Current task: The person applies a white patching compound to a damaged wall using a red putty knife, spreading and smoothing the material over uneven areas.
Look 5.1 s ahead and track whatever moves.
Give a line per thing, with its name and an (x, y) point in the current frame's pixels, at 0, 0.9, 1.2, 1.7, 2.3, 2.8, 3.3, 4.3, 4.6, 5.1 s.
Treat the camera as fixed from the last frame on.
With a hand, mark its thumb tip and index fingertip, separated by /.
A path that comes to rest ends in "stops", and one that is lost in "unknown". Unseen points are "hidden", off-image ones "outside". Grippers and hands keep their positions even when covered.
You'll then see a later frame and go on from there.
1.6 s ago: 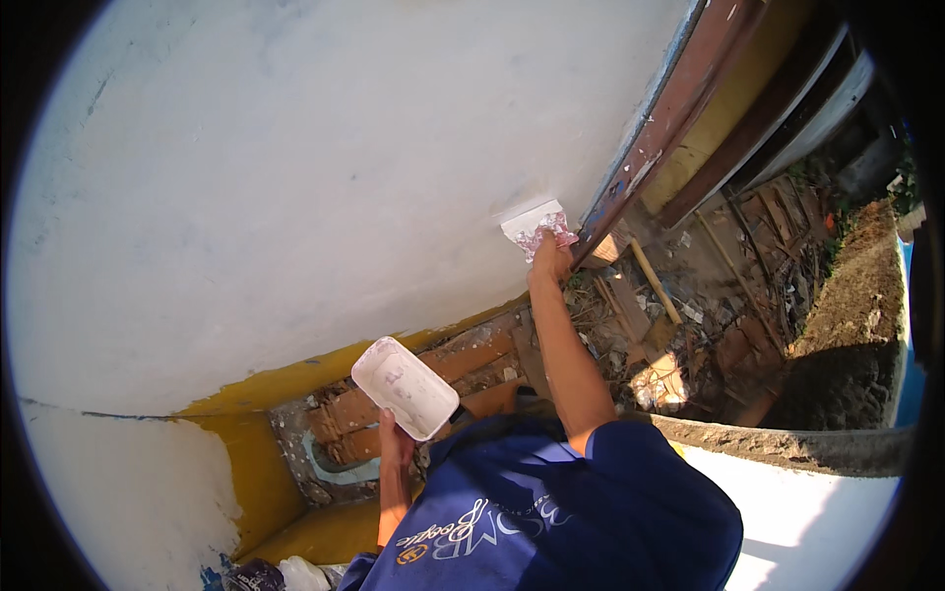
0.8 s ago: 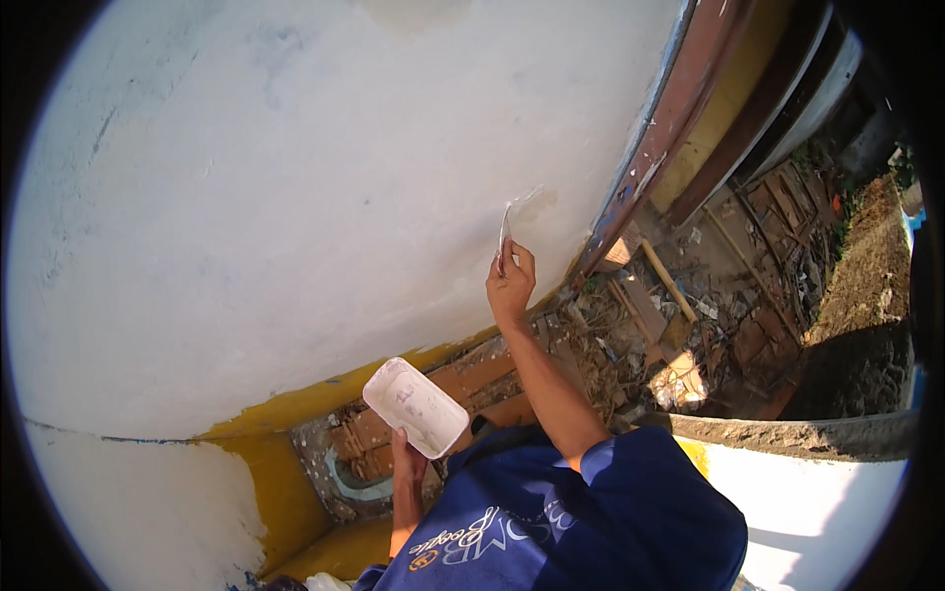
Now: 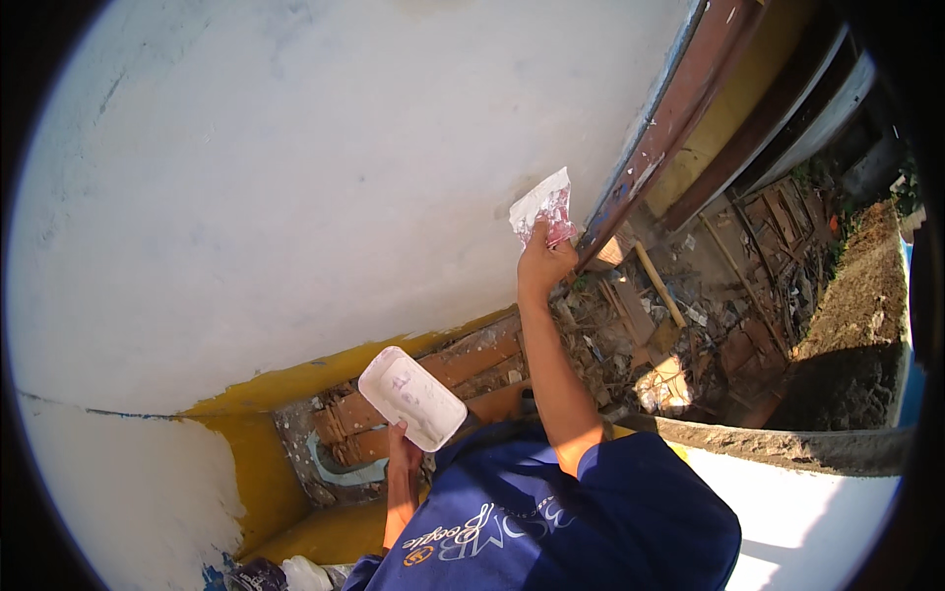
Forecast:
red putty knife: (543, 211) (519, 222) (525, 227) (569, 222) (570, 200) (507, 236) (478, 256) (461, 258) (572, 223) (513, 258)
white plastic tray of compound: (412, 399) (400, 405) (395, 408) (382, 413) (385, 411) (390, 403) (393, 404) (387, 422) (386, 413) (394, 413)
left hand: (400, 419)/(405, 399) (390, 428)/(395, 404) (385, 432)/(389, 408) (373, 436)/(378, 413) (377, 433)/(383, 410) (381, 425)/(386, 401) (383, 427)/(389, 405) (379, 445)/(384, 420) (376, 435)/(381, 414) (384, 437)/(388, 414)
right hand: (541, 219)/(540, 215) (516, 237)/(520, 224) (509, 245)/(520, 232) (553, 236)/(558, 226) (563, 220)/(570, 212) (507, 247)/(507, 247) (483, 272)/(485, 250) (465, 270)/(476, 249) (563, 240)/(567, 230) (509, 272)/(513, 260)

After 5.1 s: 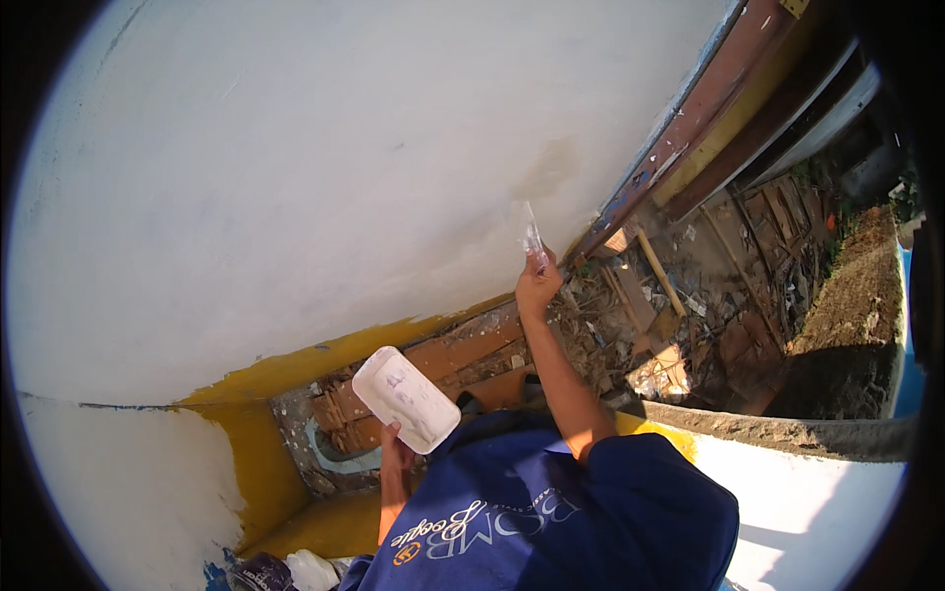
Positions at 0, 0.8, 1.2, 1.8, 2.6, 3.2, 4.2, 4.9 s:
red putty knife: (533, 239) (621, 175) (534, 202) (641, 162) (579, 201) (484, 241) (509, 222) (500, 244)
white plastic tray of compound: (406, 399) (392, 394) (394, 387) (396, 386) (386, 392) stops
left hand: (397, 424)/(399, 399) (380, 418)/(386, 395) (381, 408)/(385, 385) (383, 410)/(389, 388) (374, 412)/(381, 391) stops
right hand: (529, 254)/(533, 241) (609, 194)/(610, 193) (536, 215)/(539, 201) (636, 178)/(637, 179) (572, 214)/(576, 210) (502, 253)/(510, 231) (506, 240)/(516, 217) (515, 253)/(515, 239)

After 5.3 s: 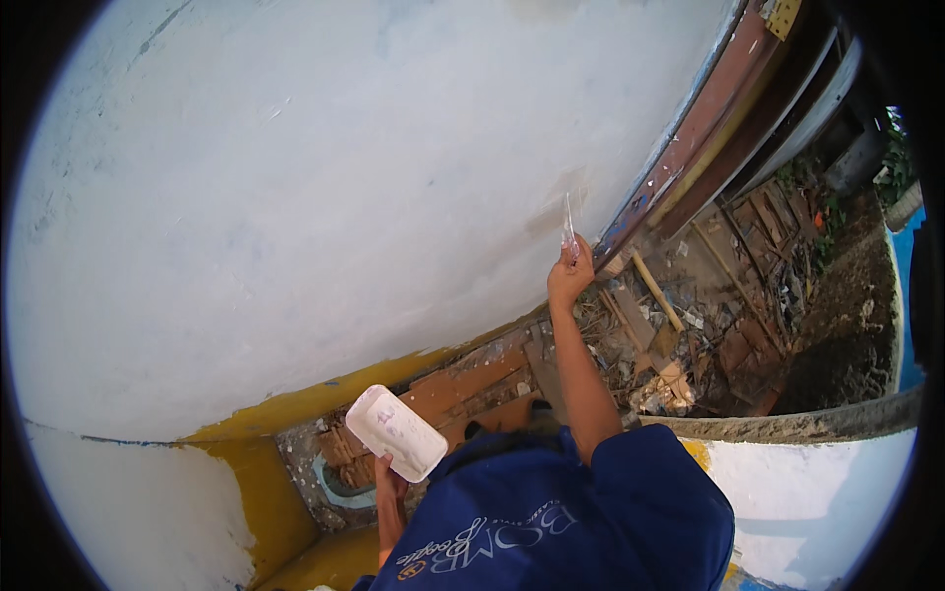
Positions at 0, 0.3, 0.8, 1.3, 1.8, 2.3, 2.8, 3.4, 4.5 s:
red putty knife: (569, 229) (523, 257) (520, 260) (531, 251) (489, 279) (515, 260) (492, 269) (550, 243) (578, 229)
right hand: (567, 246)/(570, 235) (529, 270)/(530, 255) (532, 272)/(531, 257) (546, 261)/(548, 247) (505, 293)/(508, 274) (523, 276)/(525, 256) (502, 283)/(506, 263) (549, 260)/(551, 244) (567, 250)/(572, 233)

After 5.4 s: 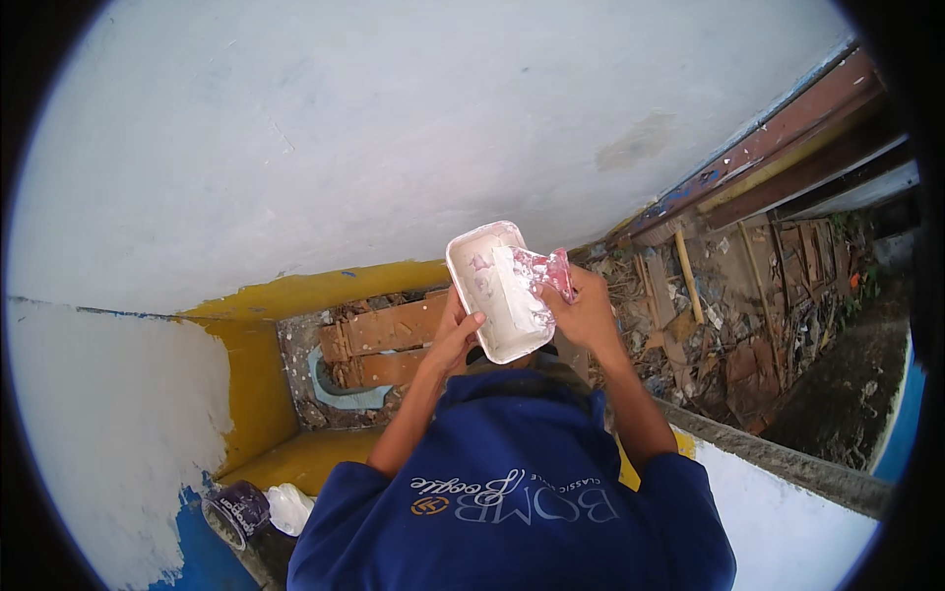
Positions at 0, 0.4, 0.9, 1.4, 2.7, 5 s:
red putty knife: (540, 276) (536, 279) (532, 292) (535, 297) (520, 310) hidden
white plastic tray of compound: (499, 293) (514, 291) (537, 304) (537, 311) (506, 317) (465, 363)
left hand: (483, 312)/(471, 273) (505, 320)/(492, 275) (525, 332)/(508, 286) (545, 357)/(507, 286) (459, 311)/(496, 287) (426, 371)/(444, 339)
right hand: (550, 279)/(546, 271) (539, 293)/(545, 291) (537, 295)/(540, 291) (532, 288)/(526, 283) (527, 309)/(520, 301) unknown

